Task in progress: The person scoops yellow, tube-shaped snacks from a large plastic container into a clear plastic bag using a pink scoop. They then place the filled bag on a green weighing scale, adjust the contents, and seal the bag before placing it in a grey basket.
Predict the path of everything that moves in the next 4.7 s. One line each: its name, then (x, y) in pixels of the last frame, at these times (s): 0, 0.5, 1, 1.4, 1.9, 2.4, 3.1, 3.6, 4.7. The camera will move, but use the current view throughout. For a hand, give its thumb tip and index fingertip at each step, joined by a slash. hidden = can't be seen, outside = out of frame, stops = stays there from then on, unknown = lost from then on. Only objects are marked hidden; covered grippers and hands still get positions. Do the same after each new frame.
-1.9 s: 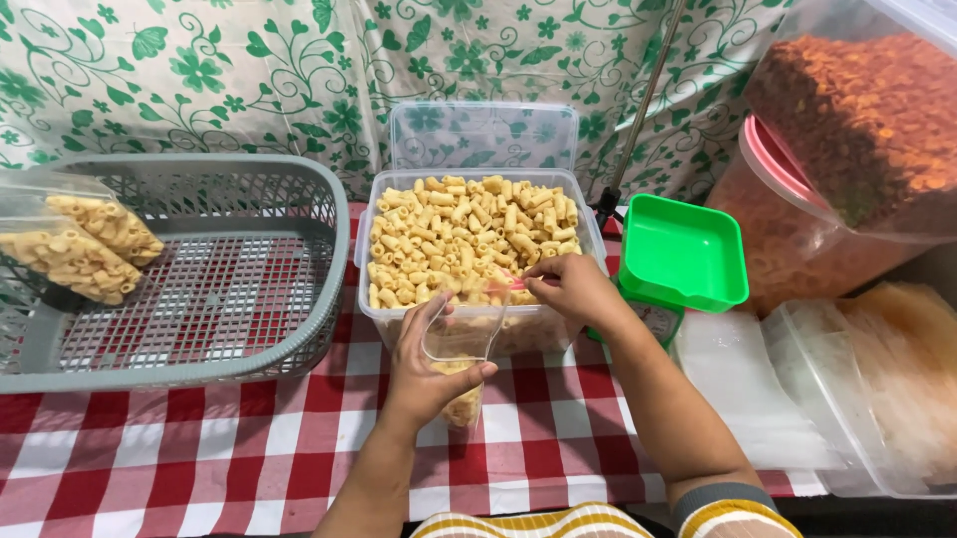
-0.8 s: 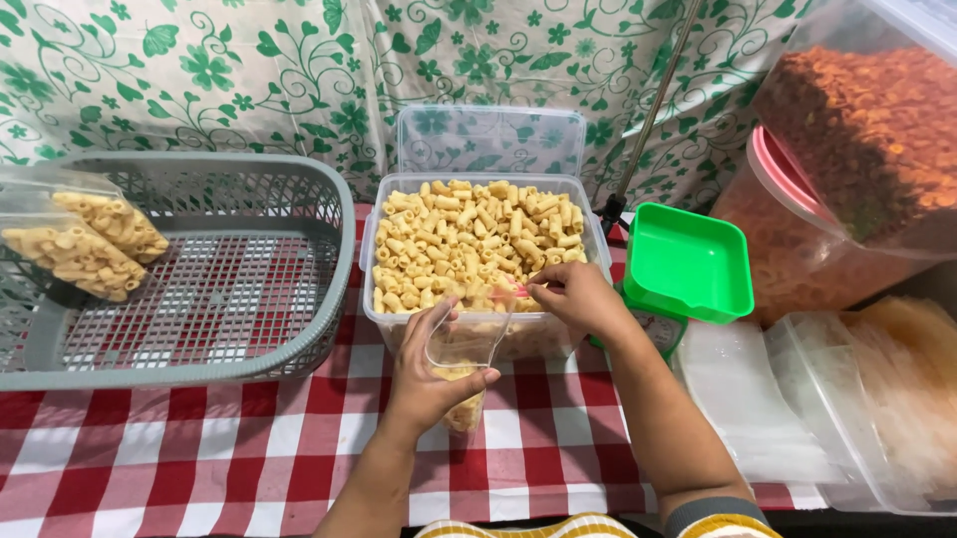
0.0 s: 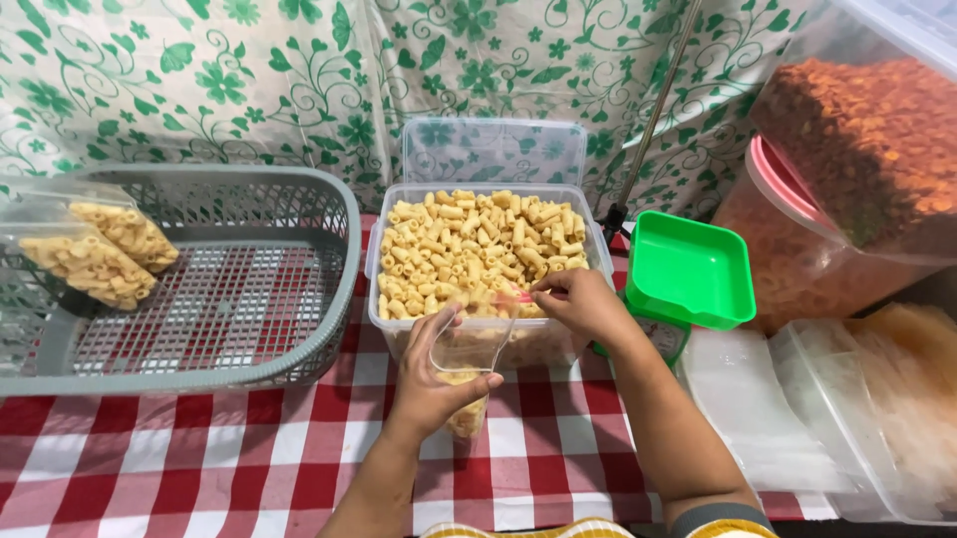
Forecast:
pink plastic scoop: (511, 299) (513, 280) (541, 263) (550, 259) (520, 290) (552, 247) (519, 278) (529, 274) (496, 313)
right hand: (532, 297)/(532, 290) (542, 290)/(537, 280) (580, 272)/(572, 261) (593, 259)/(584, 254) (567, 278)/(579, 289) (604, 268)/(600, 250) (540, 293)/(539, 287) (563, 294)/(558, 284) (548, 319)/(554, 318)

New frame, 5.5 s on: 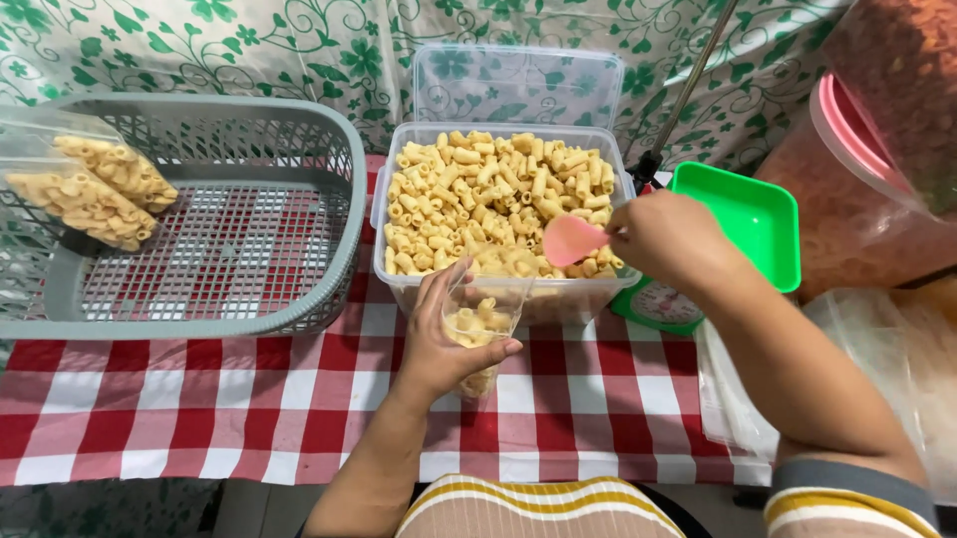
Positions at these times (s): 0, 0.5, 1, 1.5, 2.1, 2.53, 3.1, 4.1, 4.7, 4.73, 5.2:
pink plastic scoop: (576, 239) (529, 233) (583, 206) (531, 236) (542, 240) (553, 236) (542, 247) (558, 242) stops
clear zip bag of yellow snacks: (481, 324) (482, 324) (484, 326) (483, 321) (481, 322) (479, 322) (484, 320) (543, 359) (566, 361) (569, 362) (885, 231)
left hand: (517, 354)/(466, 260) (516, 354)/(466, 260) (515, 344)/(471, 261) (513, 343)/(466, 261) (513, 355)/(463, 262) (511, 356)/(462, 261) (512, 347)/(460, 262) (585, 449)/(501, 298) (574, 382)/(569, 338) (578, 382)/(572, 338) (531, 362)/(536, 332)
right hand: (611, 244)/(616, 242) (566, 249)/(562, 238) (635, 227)/(626, 213) (598, 270)/(609, 269) (573, 246)/(579, 248) (589, 254)/(586, 242) (602, 272)/(599, 259) (532, 425)/(564, 319) (559, 398)/(579, 345) (561, 398)/(582, 345) (909, 268)/outside

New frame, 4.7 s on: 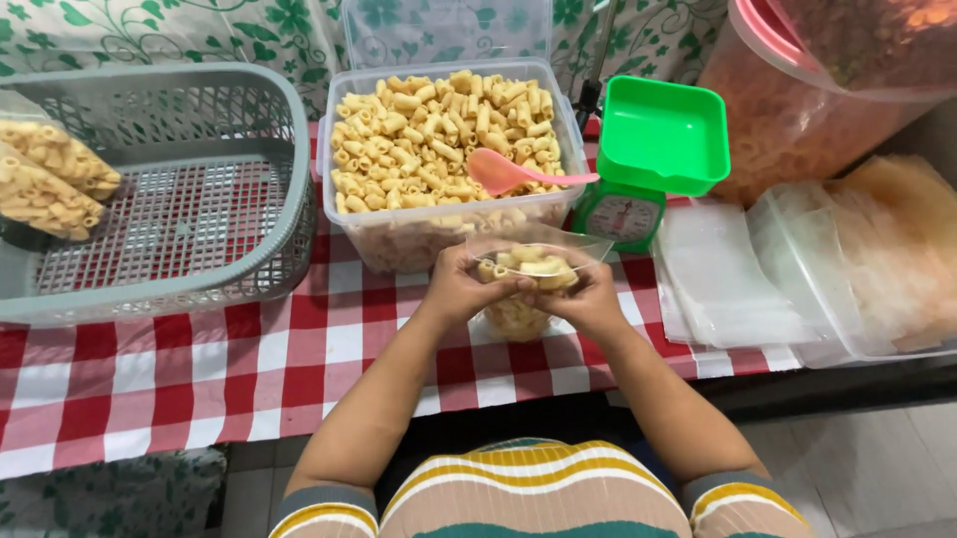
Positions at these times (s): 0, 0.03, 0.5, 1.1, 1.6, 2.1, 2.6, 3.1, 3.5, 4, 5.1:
clear zip bag of yellow snacks: (526, 281) (529, 281) (782, 90) (702, 75) (695, 72) (695, 72) (692, 69) (724, 85) (553, 222) (588, 152) (590, 157)
left hand: (528, 285)/(519, 246) (531, 284)/(521, 245) (489, 280)/(493, 255) (484, 288)/(492, 276) (493, 293)/(496, 278) (493, 294)/(496, 279) (490, 294)/(496, 283) (490, 293)/(496, 279) (546, 253)/(505, 174) (539, 135)/(541, 120) (543, 128)/(532, 137)
right hand: (519, 309)/(533, 257) (521, 308)/(535, 256) (791, 102)/(842, 51) (687, 63)/(743, 17) (625, 248)/(658, 236) (640, 235)/(688, 216) (717, 2)/outside (831, 18)/(832, 14) (517, 139)/(516, 112) (476, 124)/(518, 107) (483, 110)/(520, 98)

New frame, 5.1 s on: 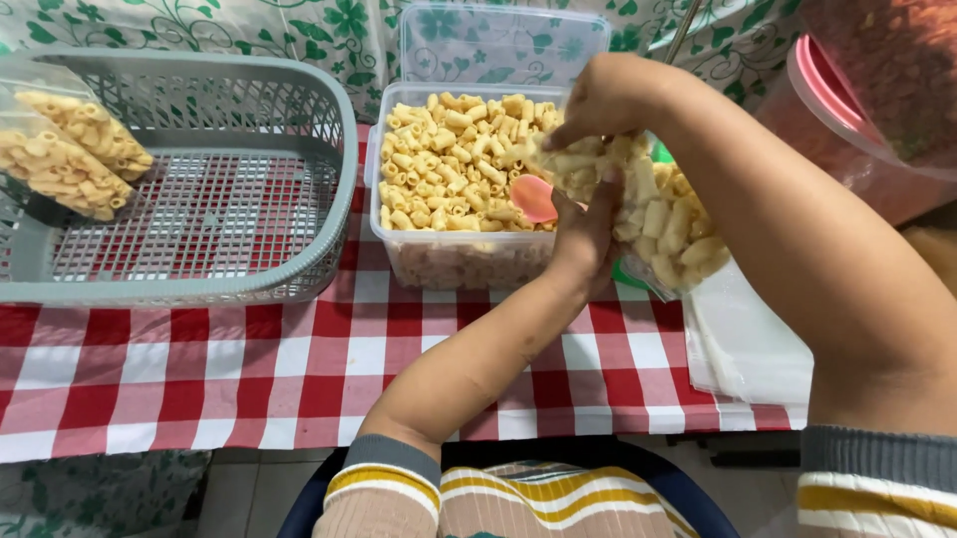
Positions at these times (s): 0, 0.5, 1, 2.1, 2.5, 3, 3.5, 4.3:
clear zip bag of yellow snacks: (640, 202) (643, 203) (615, 195) (615, 239) (562, 304) (562, 312) (847, 125) (763, 126)
left hand: (605, 173)/(586, 176) (618, 166)/(603, 173) (617, 180)/(571, 148) (631, 190)/(625, 152) (568, 288)/(565, 254) (582, 283)/(577, 272) (543, 303)/(544, 290) (519, 308)/(521, 309)
right hand: (546, 147)/(583, 139) (562, 141)/(591, 126) (592, 119)/(604, 110) (751, 173)/(694, 145) (629, 299)/(627, 249) (598, 296)/(598, 283) outside (815, 92)/(879, 54)

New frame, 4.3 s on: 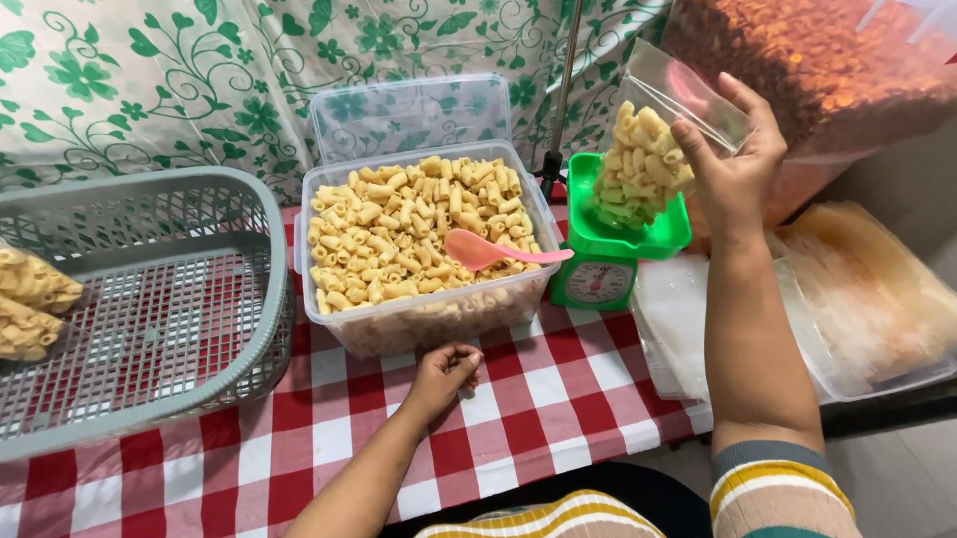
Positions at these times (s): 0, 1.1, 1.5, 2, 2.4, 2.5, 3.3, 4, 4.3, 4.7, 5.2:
clear zip bag of yellow snacks: (652, 149) (648, 155) (648, 155) (648, 155) (648, 155) (648, 155) (648, 155) (645, 158) (738, 119) (522, 368) (487, 380)
left hand: (477, 357)/(480, 358) (487, 390)/(498, 382) (485, 391)/(498, 383) (484, 389)/(496, 383) (488, 387)/(495, 391) (487, 388)/(494, 391) (495, 378)/(496, 379) (462, 337)/(464, 341) (448, 349)/(444, 354) (481, 399)/(466, 323) (492, 378)/(484, 352)
right hand: (678, 119)/(721, 78) (482, 377)/(475, 359) (480, 378)/(473, 360) (480, 377)/(472, 359) (480, 377)/(473, 359) (480, 376)/(473, 359) (513, 366)/(510, 346) (686, 132)/(715, 87) (844, 155)/(862, 136) (588, 345)/(578, 332) (497, 381)/(501, 338)

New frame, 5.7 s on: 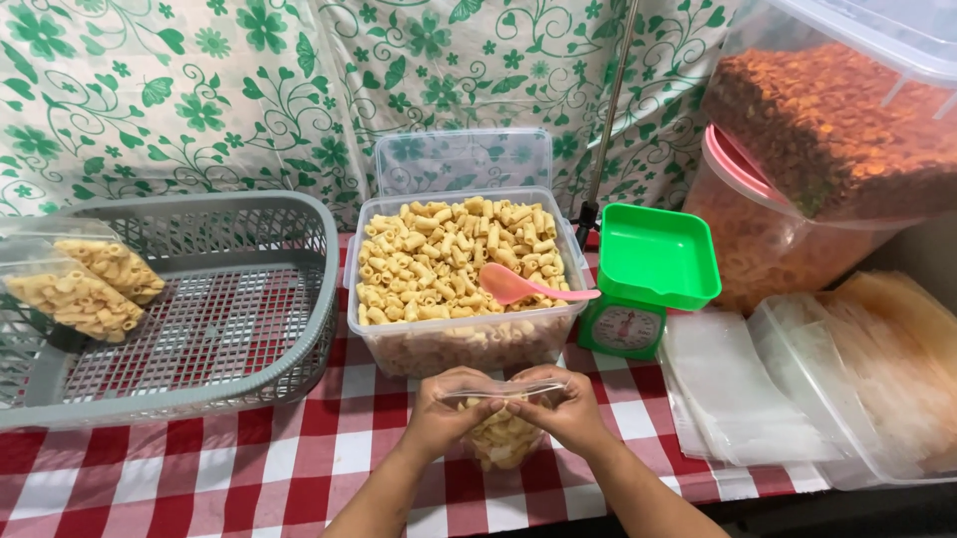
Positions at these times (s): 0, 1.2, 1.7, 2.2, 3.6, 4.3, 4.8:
left hand: (500, 405)/(500, 394) (497, 401)/(498, 395) (499, 404)/(496, 401) (499, 403)/(498, 402) (498, 403)/(498, 400) (470, 389)/(487, 390) (497, 404)/(496, 399)
right hand: (509, 407)/(516, 391) (514, 400)/(523, 378) (511, 404)/(525, 388) (510, 405)/(529, 392) (509, 405)/(526, 387) (547, 376)/(525, 384) (508, 400)/(518, 378)

